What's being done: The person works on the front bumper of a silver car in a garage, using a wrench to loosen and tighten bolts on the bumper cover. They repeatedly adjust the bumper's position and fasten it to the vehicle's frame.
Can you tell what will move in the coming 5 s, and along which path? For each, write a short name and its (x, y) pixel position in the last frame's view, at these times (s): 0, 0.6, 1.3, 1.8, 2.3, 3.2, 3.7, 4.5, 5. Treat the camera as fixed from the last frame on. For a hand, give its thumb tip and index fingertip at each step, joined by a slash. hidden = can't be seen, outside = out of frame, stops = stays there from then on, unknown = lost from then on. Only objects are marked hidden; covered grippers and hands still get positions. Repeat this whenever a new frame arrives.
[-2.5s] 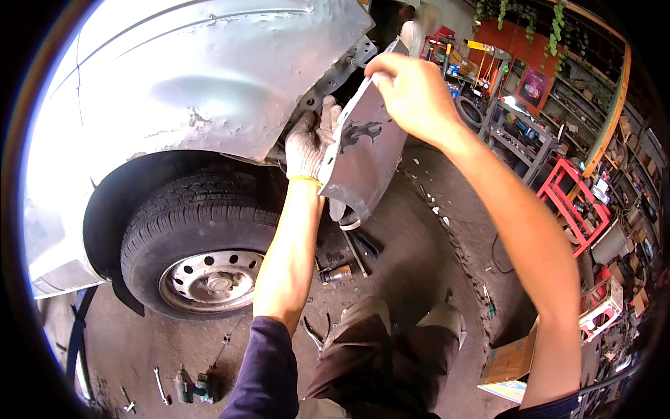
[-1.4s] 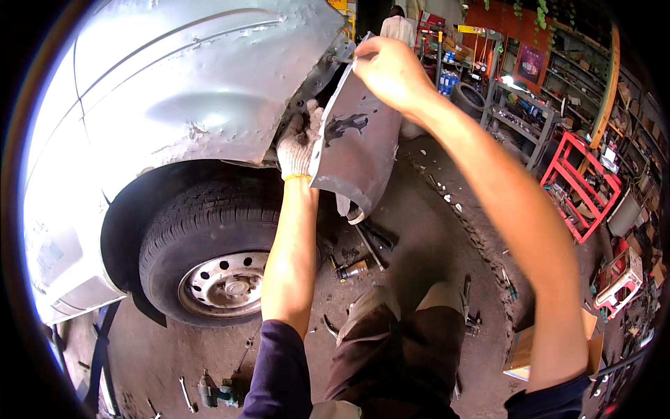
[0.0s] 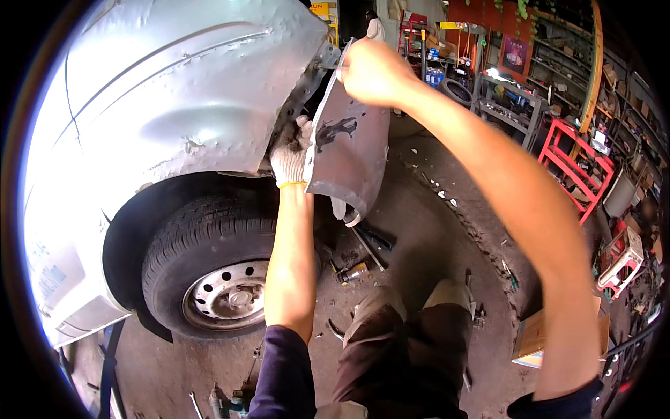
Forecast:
ratchet wrench with long extension: (339, 68) (352, 71) (343, 75) (343, 72) (334, 69) (337, 69) (349, 56) (375, 61) (341, 69)
right hand: (350, 81)/(355, 79) (348, 67)/(347, 77) (354, 82)/(362, 77) (348, 78)/(358, 82) (342, 68)/(351, 78) (360, 80)/(361, 74) (360, 59)/(368, 58) (361, 82)/(362, 80) (351, 74)/(356, 72)

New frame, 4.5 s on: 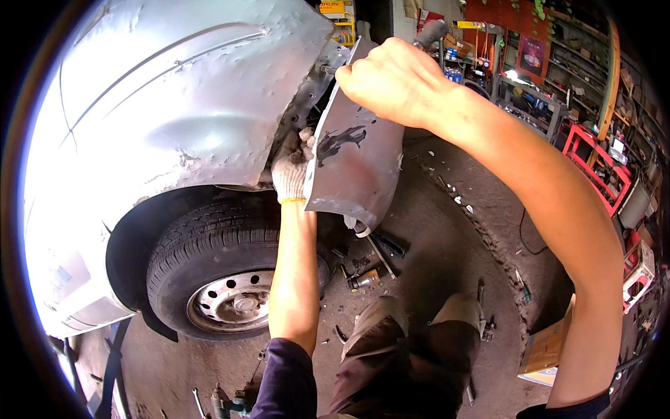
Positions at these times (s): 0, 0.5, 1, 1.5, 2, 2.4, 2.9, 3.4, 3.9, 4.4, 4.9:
ratchet wrench with long extension: (387, 61) (350, 69) (426, 85) (465, 236) (477, 272) (471, 199) (362, 78) (343, 68) (349, 72) (341, 73) (350, 69)
left hand: (290, 135)/(302, 126) (293, 134)/(303, 124) (288, 138)/(299, 127) (285, 141)/(297, 139) (285, 132)/(304, 135) (288, 131)/(307, 130) (291, 130)/(307, 129) (292, 130)/(311, 130) (292, 129)/(307, 127) (292, 132)/(307, 131) (295, 129)/(314, 131)
right hand: (372, 84)/(373, 82) (360, 75)/(366, 73) (443, 113)/(448, 106) (470, 254)/(474, 252) (481, 282)/(484, 282) (482, 227)/(485, 221) (374, 84)/(388, 87) (371, 69)/(373, 67) (376, 86)/(380, 83) (371, 90)/(380, 85) (359, 75)/(370, 83)

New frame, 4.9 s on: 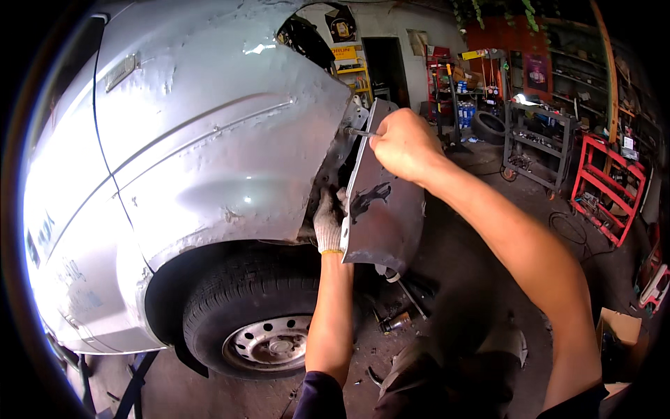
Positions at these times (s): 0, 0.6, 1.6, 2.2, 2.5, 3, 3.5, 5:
ratchet wrench with long extension: (367, 134) (360, 139) (394, 114) (398, 101) (400, 100) (400, 96) (400, 95) (388, 99)
left hand: (322, 188)/(339, 190) (319, 191)/(336, 192) (319, 189)/(334, 189) (312, 199)/(319, 185) (303, 208)/(310, 192) (316, 204)/(320, 202) (316, 207)/(319, 212) (318, 207)/(318, 216)
right hand: (376, 140)/(385, 145) (390, 157)/(392, 155) (386, 150)/(383, 144) (381, 152)/(378, 147) (379, 153)/(376, 148) (383, 150)/(379, 145) (378, 152)/(382, 151) (383, 159)/(378, 155)

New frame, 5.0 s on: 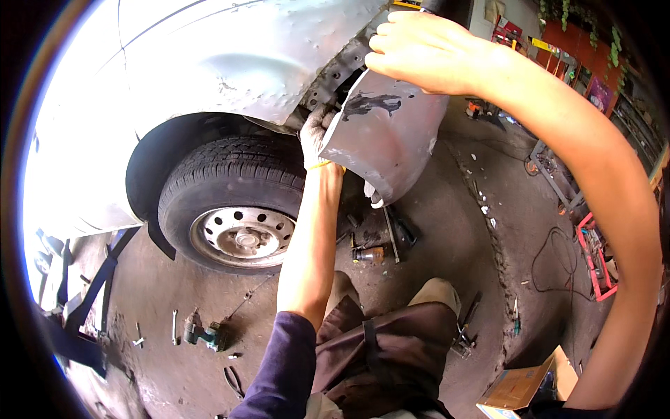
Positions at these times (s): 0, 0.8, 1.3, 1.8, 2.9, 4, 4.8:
ratchet wrench with long extension: (427, 9) hidden hidden hidden (395, 3) (387, 35) (384, 39)
left hand: (325, 104)/(322, 112) (317, 101)/(328, 92) (304, 100)/(316, 91) (291, 115)/(309, 99) (302, 116)/(307, 109) (311, 101)/(319, 97) (309, 101)/(320, 97)
right hand: (404, 67)/(398, 60) (387, 56)/(394, 53) (374, 58)/(383, 53) (384, 51)/(397, 46) (375, 49)/(387, 44) (383, 24)/(400, 27) (394, 34)/(409, 33)

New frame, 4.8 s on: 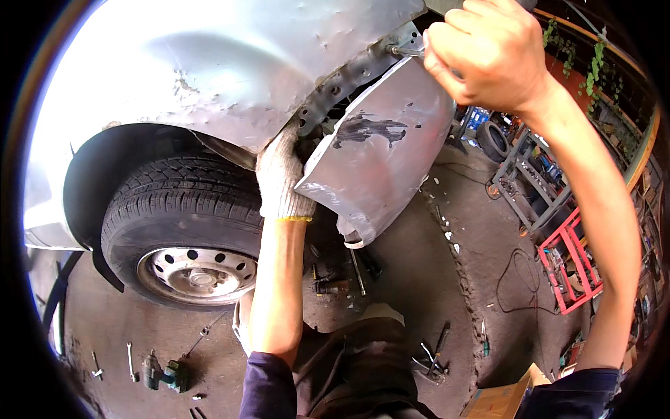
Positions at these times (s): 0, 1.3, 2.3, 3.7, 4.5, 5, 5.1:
ratchet wrench with long extension: (427, 56) hidden (463, 52) (513, 57) (442, 54) (423, 59) (419, 59)
left hand: (288, 119)/(301, 115) (312, 145)/(312, 132) (290, 152)/(295, 137) (281, 169)/(301, 181) (287, 133)/(288, 115) (310, 118)/(299, 108) (312, 121)/(301, 108)
right hand: (439, 51)/(467, 56) (417, 65)/(434, 64) (472, 34)/(498, 54) (504, 36)/(531, 60) (431, 33)/(466, 48) (424, 39)/(447, 54) (419, 40)/(443, 52)

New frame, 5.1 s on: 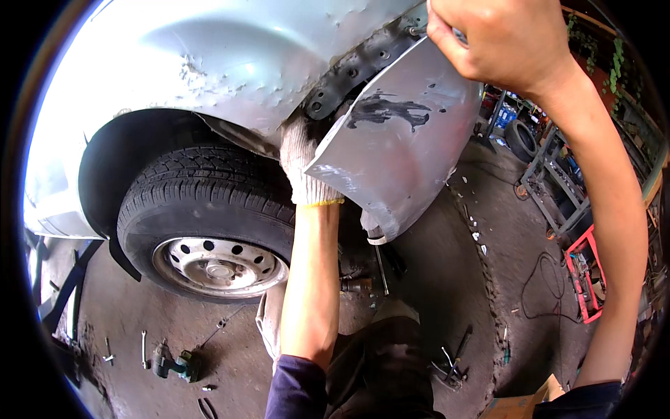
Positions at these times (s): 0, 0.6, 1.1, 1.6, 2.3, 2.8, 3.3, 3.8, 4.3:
ratchet wrench with long extension: (444, 31) (443, 19) outside (539, 132) (490, 251) (438, 317) (432, 304) (418, 313) (422, 313)
left hand: (335, 106)/(324, 93) (340, 106)/(322, 95) (311, 111)/(341, 96) (347, 107)/(343, 93) (347, 106)/(344, 91) (330, 200)/(331, 163) (315, 271)/(320, 274) (321, 347)/(319, 345) (319, 342)/(313, 341)
right hand: (443, 11)/(470, 23) outside/(470, 11) (454, 12)/(481, 17) (590, 142)/(583, 161) (519, 248)/(517, 262) (455, 317)/(452, 328) (433, 300)/(438, 303) (421, 313)/(426, 318) (424, 312)/(429, 317)

